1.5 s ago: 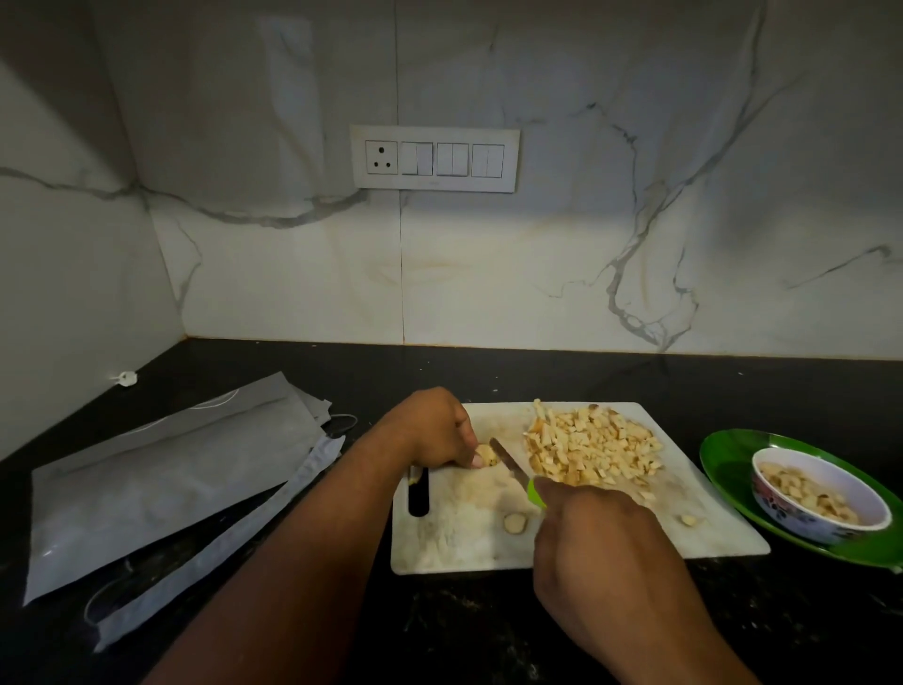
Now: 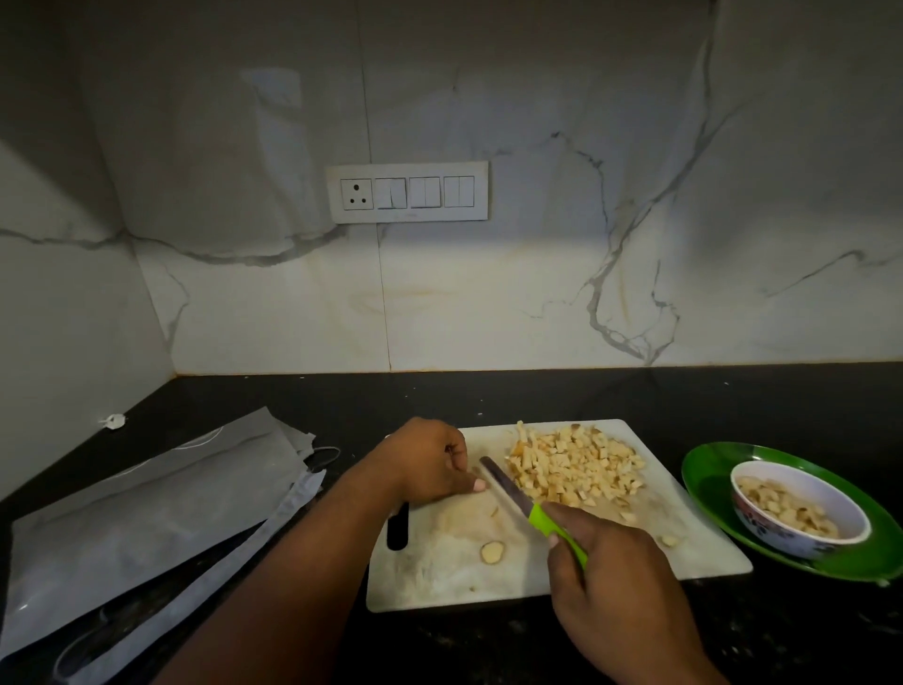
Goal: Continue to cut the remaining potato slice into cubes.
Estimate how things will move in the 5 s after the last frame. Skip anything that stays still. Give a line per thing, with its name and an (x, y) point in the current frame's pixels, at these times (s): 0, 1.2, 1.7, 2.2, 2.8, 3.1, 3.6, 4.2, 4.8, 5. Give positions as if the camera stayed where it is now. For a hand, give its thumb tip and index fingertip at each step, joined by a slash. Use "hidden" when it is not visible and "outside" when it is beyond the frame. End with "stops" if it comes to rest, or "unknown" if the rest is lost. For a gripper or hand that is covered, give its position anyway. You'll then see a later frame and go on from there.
green-handled knife: (536, 516) (499, 497) (496, 497) (506, 501) (479, 505) (495, 550) (482, 525) (475, 511) (475, 518) (515, 521)
thick potato slice: (476, 475) (466, 483) (466, 483) (467, 484) (453, 481) (462, 484) (459, 483) (389, 499) stops
left hand: (483, 484)/(466, 474) (469, 487)/(466, 474) (468, 486)/(461, 477) (465, 486)/(461, 477) (460, 484)/(453, 477) (460, 484)/(457, 478) (456, 482)/(447, 438) (428, 432)/(423, 424) (397, 514)/(398, 482) (401, 516)/(393, 485)
right hand: (546, 538)/(530, 497) (508, 508)/(494, 467) (509, 521)/(493, 473) (517, 525)/(502, 478) (489, 531)/(474, 501) (495, 558)/(478, 509) (487, 546)/(475, 505) (474, 529)/(465, 484) (477, 540)/(469, 494) (516, 533)/(508, 497)

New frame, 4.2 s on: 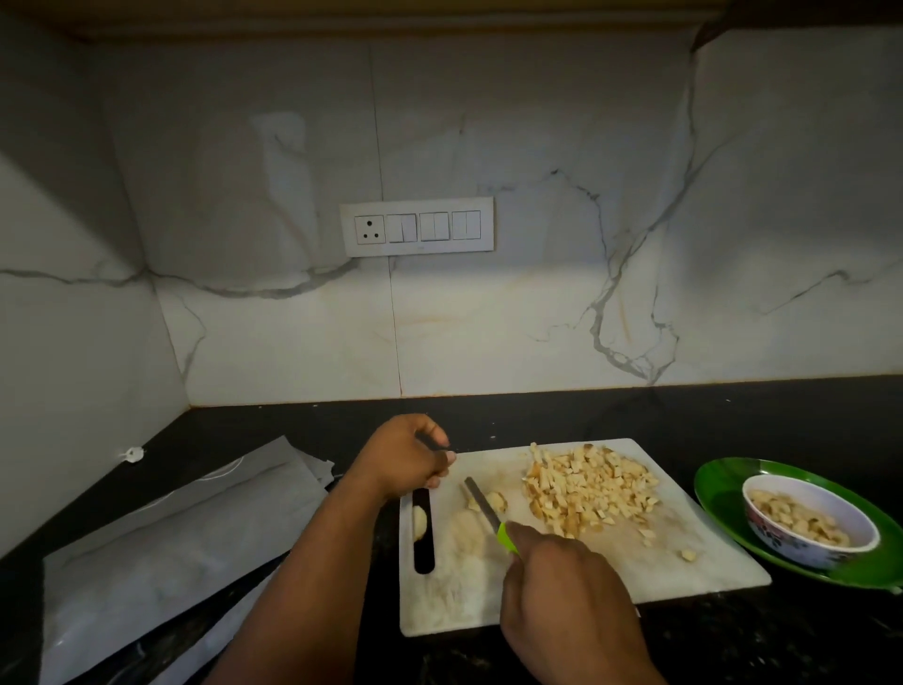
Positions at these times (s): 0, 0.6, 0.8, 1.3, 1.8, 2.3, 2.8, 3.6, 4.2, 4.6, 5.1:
green-handled knife: (502, 531) (503, 538) (541, 539) (546, 537) (534, 530) (540, 560) (536, 562) (511, 546) (515, 536) (560, 541) (558, 547)
thick potato slice: (419, 523) (420, 519) (419, 516) (478, 495) (493, 505) (493, 506) (493, 508) (487, 508) (487, 514) hidden hidden
small round potato slice: (517, 573) (517, 573) (517, 573) (517, 573) (517, 573) (517, 573) (517, 573) (517, 573) (517, 573) (521, 570) (508, 537)
left hand: (448, 457)/(443, 449) (421, 539)/(420, 506) (426, 541)/(415, 509) (488, 510)/(469, 489) (489, 509)/(486, 499) (489, 511)/(485, 505) (480, 510)/(474, 479) (472, 513)/(474, 471) (465, 508)/(475, 468) (525, 582)/(529, 549) (509, 547)/(508, 519)
right hand: (504, 549)/(491, 505) (507, 559)/(495, 515) (543, 551)/(532, 517) (543, 550)/(530, 519) (532, 542)/(520, 495) (541, 582)/(525, 526) (538, 578)/(523, 532) (516, 563)/(503, 529) (515, 548)/(506, 512) (566, 558)/(556, 521) (559, 561)/(549, 531)

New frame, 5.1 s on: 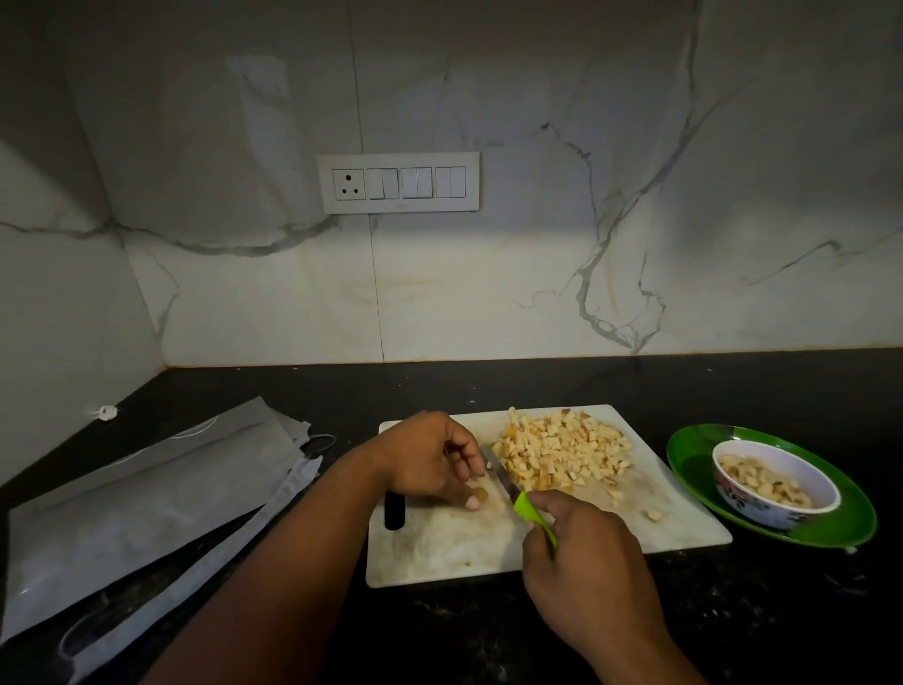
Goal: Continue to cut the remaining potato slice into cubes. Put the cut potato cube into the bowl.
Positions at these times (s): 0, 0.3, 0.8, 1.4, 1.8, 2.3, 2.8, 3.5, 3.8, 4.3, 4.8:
green-handled knife: (522, 504) (509, 511) (517, 562) (532, 535) (561, 517) (425, 503) (434, 497) (407, 521) stops
bunch of potato cubes: (562, 451) (562, 451) (562, 451) (562, 451) (562, 451) (562, 451) (562, 451) (538, 455) (528, 450) (537, 450) (523, 455)
left hand: (479, 506)/(480, 479) (477, 495)/(478, 485) (477, 496)/(476, 488) (505, 447)/(521, 444) (495, 442)/(500, 450) (390, 347)/(422, 364) (417, 378)/(453, 409) (522, 450)/(478, 410) (498, 432)/(475, 406) (494, 419)/(478, 401) (499, 416)/(482, 400)
right hand: (524, 518)/(517, 490) (511, 528)/(499, 488) (512, 576)/(507, 531) (529, 564)/(517, 516) (577, 549)/(554, 523) (428, 521)/(420, 461) (432, 528)/(432, 468) (548, 398)/(581, 388) (545, 423)/(554, 400) (549, 395)/(535, 403) (497, 424)/(491, 432)

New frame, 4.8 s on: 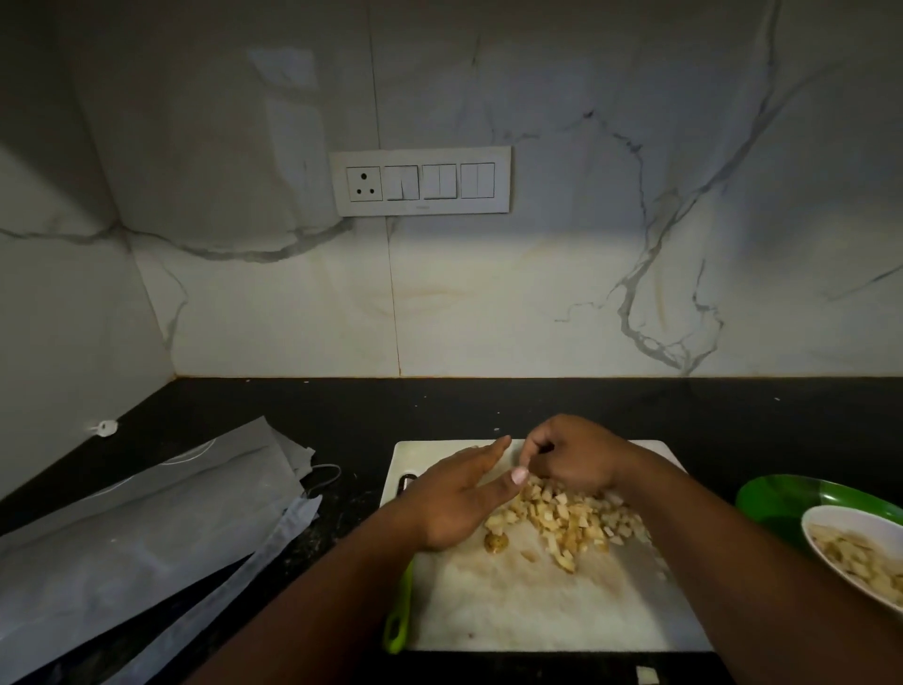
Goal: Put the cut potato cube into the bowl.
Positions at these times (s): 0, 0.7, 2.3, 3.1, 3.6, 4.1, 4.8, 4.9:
bunch of potato cubes: (557, 511) (551, 508) (538, 511) (540, 436) (647, 459) outside outside outside
left hand: (529, 465)/(509, 434) (524, 473)/(513, 439) (569, 456)/(548, 427) (474, 381)/(509, 397) (623, 348)/(648, 374) (823, 419)/(874, 437) (852, 423)/outside (854, 421)/outside
right hand: (526, 466)/(518, 475) (556, 486)/(568, 450) (500, 513)/(505, 461) (511, 455)/(520, 455) (614, 403)/(595, 407) (881, 464)/(871, 465) (862, 472)/(859, 496) (868, 470)/(861, 495)

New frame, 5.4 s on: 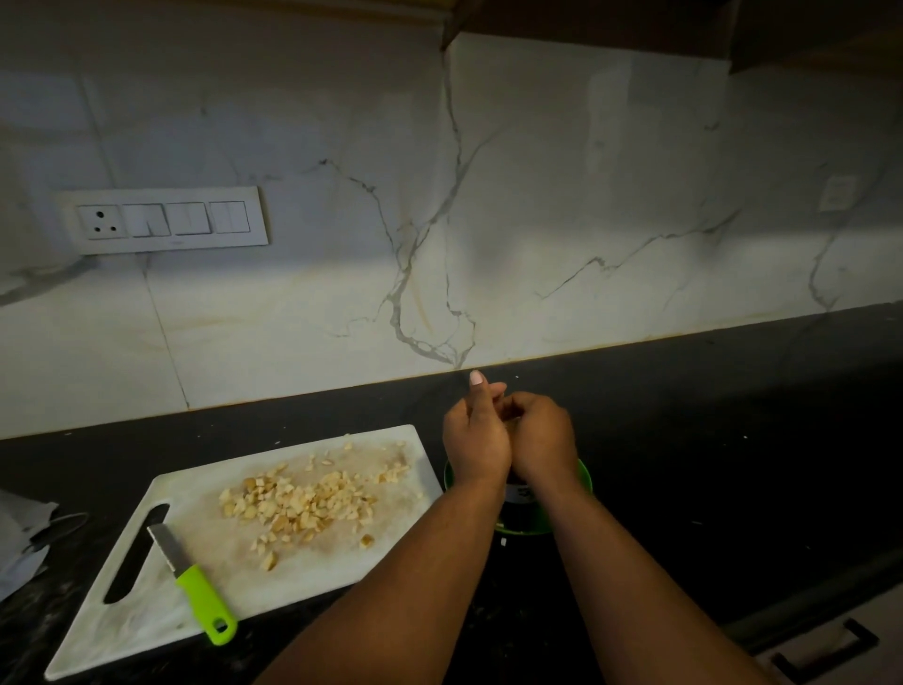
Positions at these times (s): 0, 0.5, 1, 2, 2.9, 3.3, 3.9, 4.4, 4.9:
bunch of potato cubes: (508, 425) (507, 447) (508, 449) (512, 458) stops
bunch of potato cubes: (299, 506) (299, 506) (299, 506) (299, 506) (297, 513) (306, 505) (283, 516) (280, 517) (273, 509)
left hand: (473, 373)/(510, 387) (459, 374)/(502, 381) (478, 386)/(493, 369) (404, 368)/(447, 350) (269, 419)/(283, 432) (200, 395)/(264, 408) (204, 404)/(259, 404) (243, 408)/(299, 422) (221, 405)/(294, 420)
right hand: (498, 408)/(489, 414) (525, 392)/(502, 390) (516, 394)/(498, 387) (565, 375)/(536, 379) (314, 469)/(348, 460) (326, 439)/(337, 421) (248, 497)/(257, 487) (267, 494)/(261, 482) (223, 551)/(251, 476)

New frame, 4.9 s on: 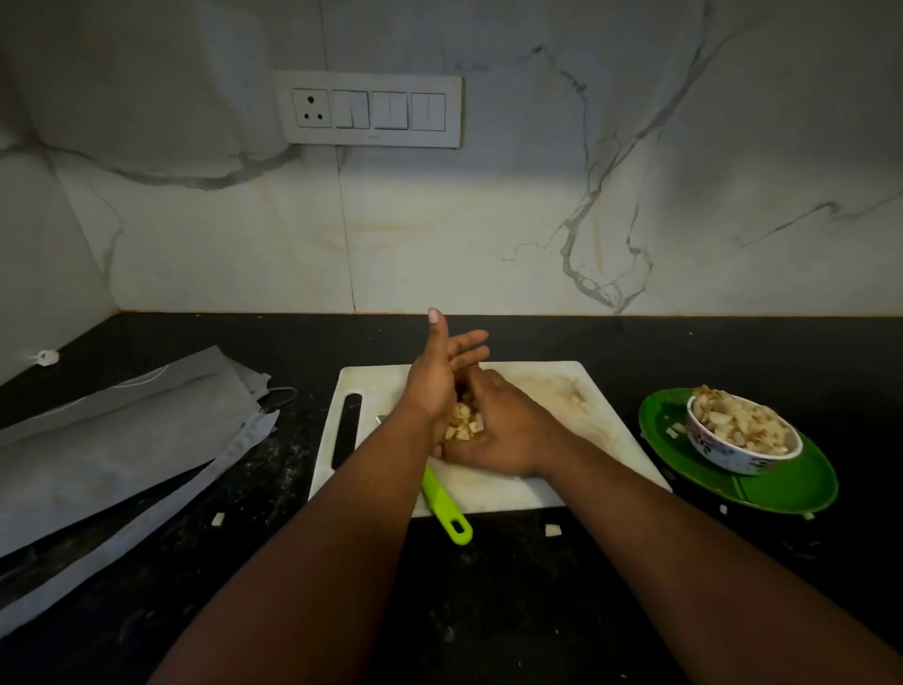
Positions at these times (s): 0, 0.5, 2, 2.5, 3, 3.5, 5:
bunch of potato cubes: (463, 421) (456, 411) (589, 369) (728, 373) (741, 388) (748, 388) (713, 413)
left hand: (432, 310)/(488, 338) (437, 318)/(471, 341) (578, 298)/(607, 300) (700, 319)/(735, 319) (735, 319)/(769, 328) (750, 312)/(787, 321) (719, 328)/(758, 344)
right hand: (433, 450)/(448, 385) (435, 429)/(443, 414) (580, 328)/(549, 322) (742, 327)/(733, 326) (781, 328)/(736, 345) (764, 341)/(746, 375) (731, 370)/(711, 392)

